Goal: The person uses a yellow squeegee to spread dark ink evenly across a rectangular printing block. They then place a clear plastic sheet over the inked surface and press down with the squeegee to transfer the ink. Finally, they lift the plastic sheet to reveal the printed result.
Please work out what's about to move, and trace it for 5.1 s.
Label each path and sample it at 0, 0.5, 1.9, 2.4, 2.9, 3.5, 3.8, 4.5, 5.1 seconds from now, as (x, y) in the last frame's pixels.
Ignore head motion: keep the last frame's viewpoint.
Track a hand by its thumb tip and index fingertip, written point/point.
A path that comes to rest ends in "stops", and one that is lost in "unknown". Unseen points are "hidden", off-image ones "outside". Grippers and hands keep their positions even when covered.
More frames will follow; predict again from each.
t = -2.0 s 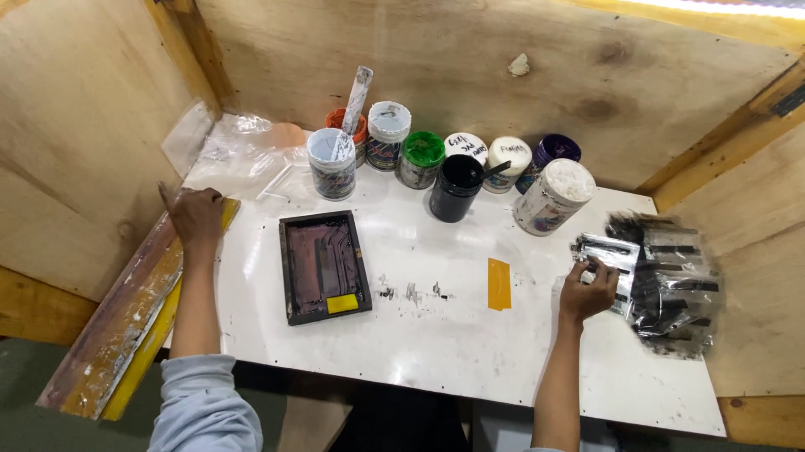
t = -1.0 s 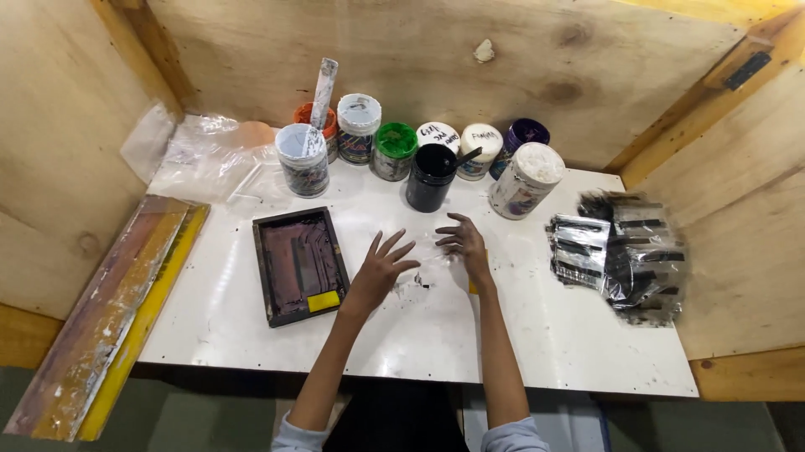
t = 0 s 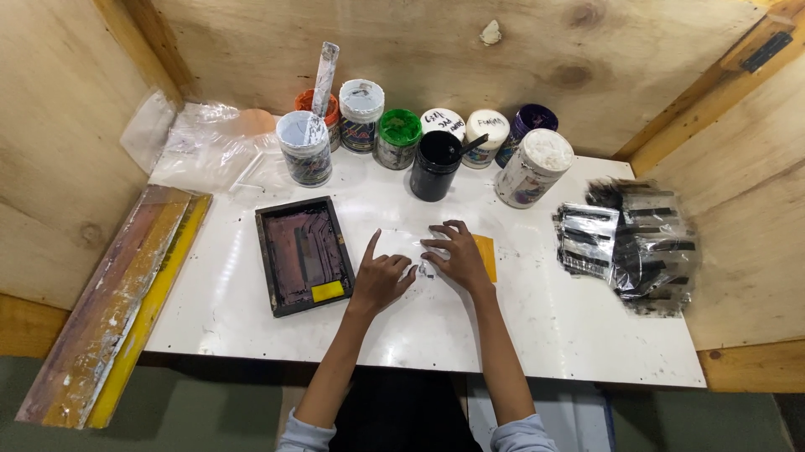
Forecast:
black wooden screen-printing frame: (304, 256) (304, 256) (385, 254) stops
long black ink stick: (474, 144) (474, 144) (474, 144) (474, 144) (474, 144) (474, 144) (474, 144) (471, 151) (495, 159)
left hand: (414, 268)/(409, 267) (298, 317)/(255, 287) (364, 309)/(345, 272) (363, 307)/(343, 272) (365, 308)/(344, 275) (355, 225)/(347, 209) (350, 228)/(347, 215) stops
right hand: (423, 252)/(422, 243) (421, 251)/(421, 235) (414, 245)/(425, 221) (414, 247)/(421, 226) (411, 248)/(420, 227) (436, 230)/(438, 216) (478, 181)/(495, 160) (469, 151)/(483, 141) (530, 153)/(550, 154)

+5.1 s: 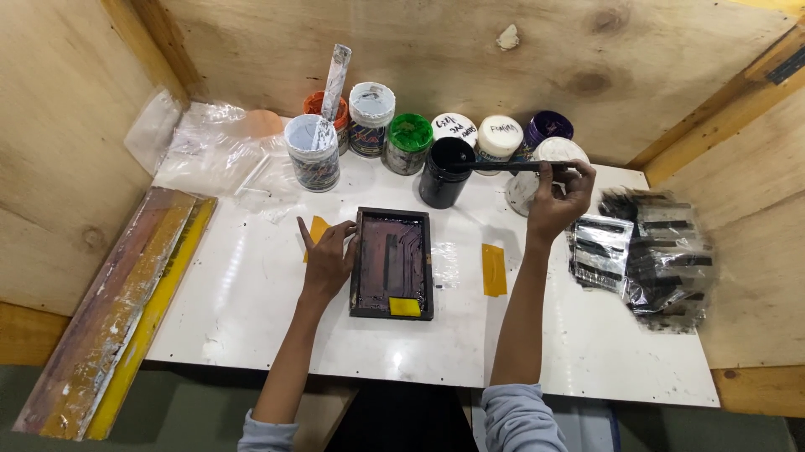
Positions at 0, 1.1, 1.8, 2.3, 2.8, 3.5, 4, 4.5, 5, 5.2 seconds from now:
long black ink stick: (509, 166) (536, 170) (539, 166) (536, 162) (531, 164) (440, 201) (433, 207) stops
right hand: (548, 161)/(569, 163) (585, 168)/(606, 176) (588, 165)/(611, 172) (585, 164)/(607, 173) (578, 167)/(592, 176) (478, 173)/(492, 169) (460, 178)/(474, 171) stops

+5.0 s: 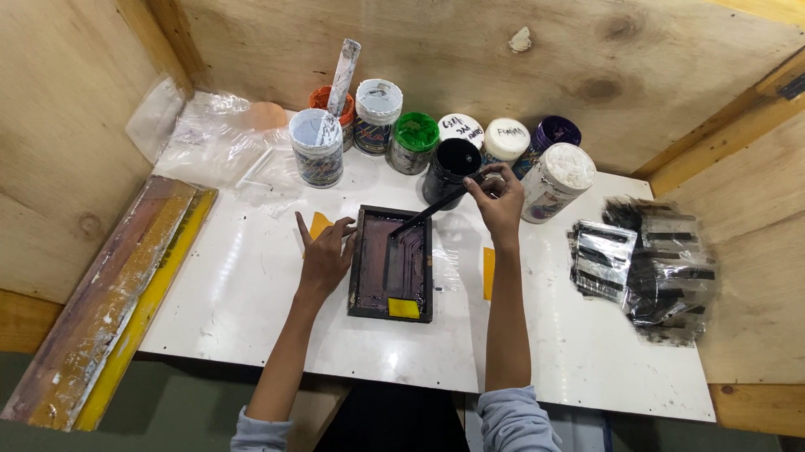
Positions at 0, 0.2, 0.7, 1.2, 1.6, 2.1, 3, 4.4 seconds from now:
long black ink stick: (438, 206) (438, 205) (435, 205) (439, 206) (437, 206) (477, 189) (495, 163) hidden
right hand: (467, 177)/(481, 171) (468, 177)/(483, 170) (461, 178)/(477, 171) (470, 178)/(487, 172) (469, 178)/(483, 171) (527, 173)/(538, 173) (505, 161)/(519, 158) (401, 306)/(405, 298)

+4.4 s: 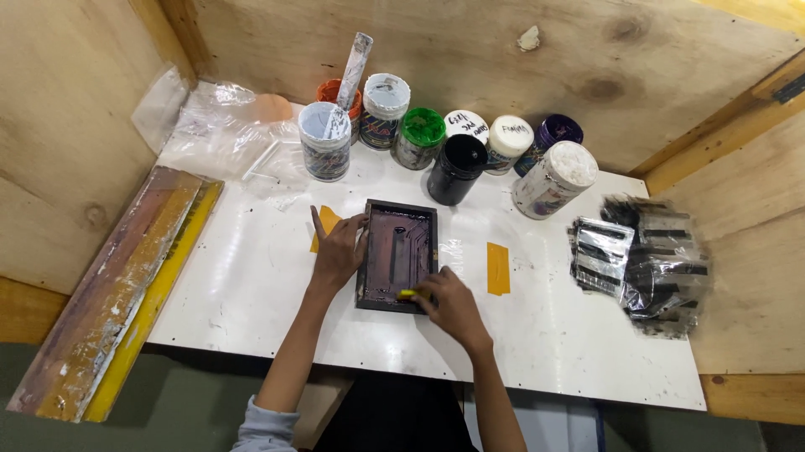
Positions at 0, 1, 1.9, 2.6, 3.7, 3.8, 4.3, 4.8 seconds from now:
small yellow squeegee: (410, 294) (400, 225) (395, 258) (392, 282) (415, 227) (417, 228) (431, 223) (442, 221)
left hand: (368, 233)/(367, 218) (368, 235)/(367, 215) (367, 237)/(365, 215) (367, 238)/(364, 216) (366, 236)/(369, 219) (368, 235)/(369, 218) (387, 303)/(363, 277) (359, 306)/(350, 297)
right hand: (412, 300)/(415, 292) (406, 231)/(403, 225) (406, 264)/(397, 259) (401, 291)/(391, 282) (418, 228)/(423, 224) (419, 228)/(421, 225) (433, 223)/(432, 220) (446, 221)/(443, 216)

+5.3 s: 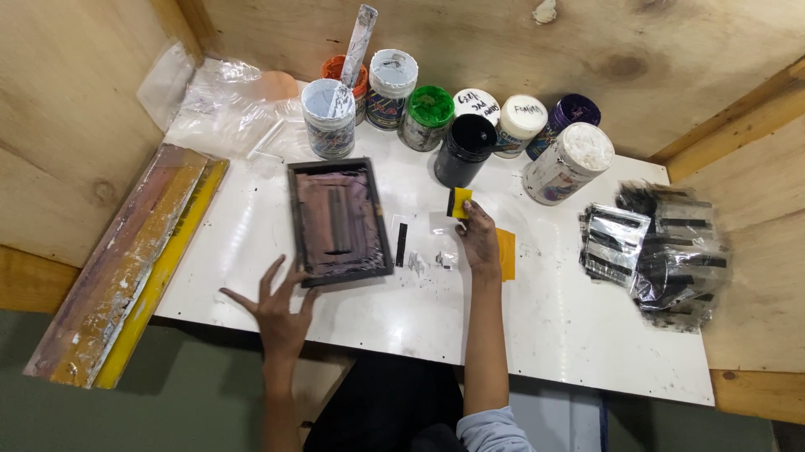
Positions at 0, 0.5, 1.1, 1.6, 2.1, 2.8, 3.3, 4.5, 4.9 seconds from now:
black wooden screen-printing frame: (338, 221) (431, 236) stops
small yellow squeegee: (460, 202) (480, 205) (445, 208) (432, 211) (430, 209) (429, 210) (426, 216) (422, 269) (458, 233)
left hand: (319, 283)/(309, 277) (404, 290)/(399, 277) (407, 289)/(401, 279) (407, 290)/(402, 278) (407, 289)/(402, 278) (405, 290)/(399, 278) (406, 289)/(400, 277) (404, 291)/(397, 279) (400, 291)/(394, 277)
right hand: (464, 202)/(460, 198) (485, 205)/(483, 200) (449, 210)/(452, 204) (438, 215)/(438, 211) (438, 211)/(434, 208) (435, 213)/(432, 208) (435, 222)/(428, 217) (435, 278)/(421, 268) (465, 241)/(463, 239)

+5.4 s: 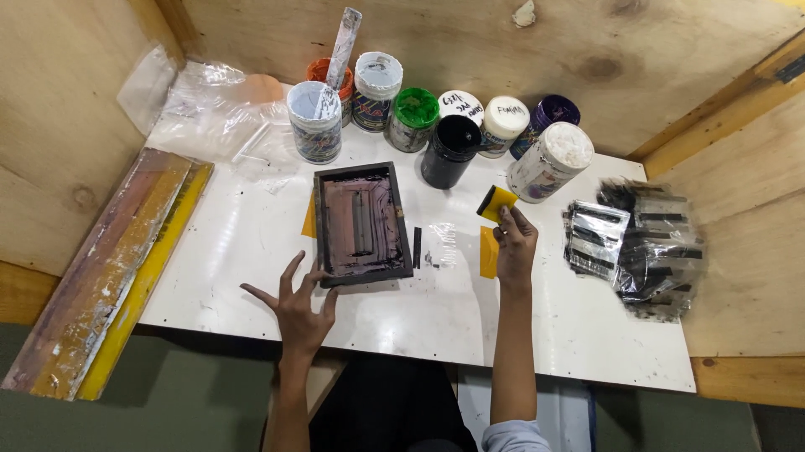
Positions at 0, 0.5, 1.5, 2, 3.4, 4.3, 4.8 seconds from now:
black wooden screen-printing frame: (361, 223) (444, 240) (443, 243) (445, 241) (443, 242) (446, 243) (456, 246)
small yellow squeegee: (497, 203) (470, 217) (442, 214) (440, 222) (447, 225) (464, 250) (477, 239)
left hand: (337, 285)/(327, 279) (425, 290)/(419, 278) (426, 293)/(420, 282) (426, 293)/(418, 282) (426, 293)/(418, 281) (427, 294)/(423, 282) (423, 291)/(430, 279)
right hand: (502, 208)/(501, 200) (475, 220)/(482, 214) (449, 216)/(443, 214) (452, 226)/(442, 222) (458, 232)/(450, 227) (471, 255)/(473, 248) (478, 241)/(480, 235)

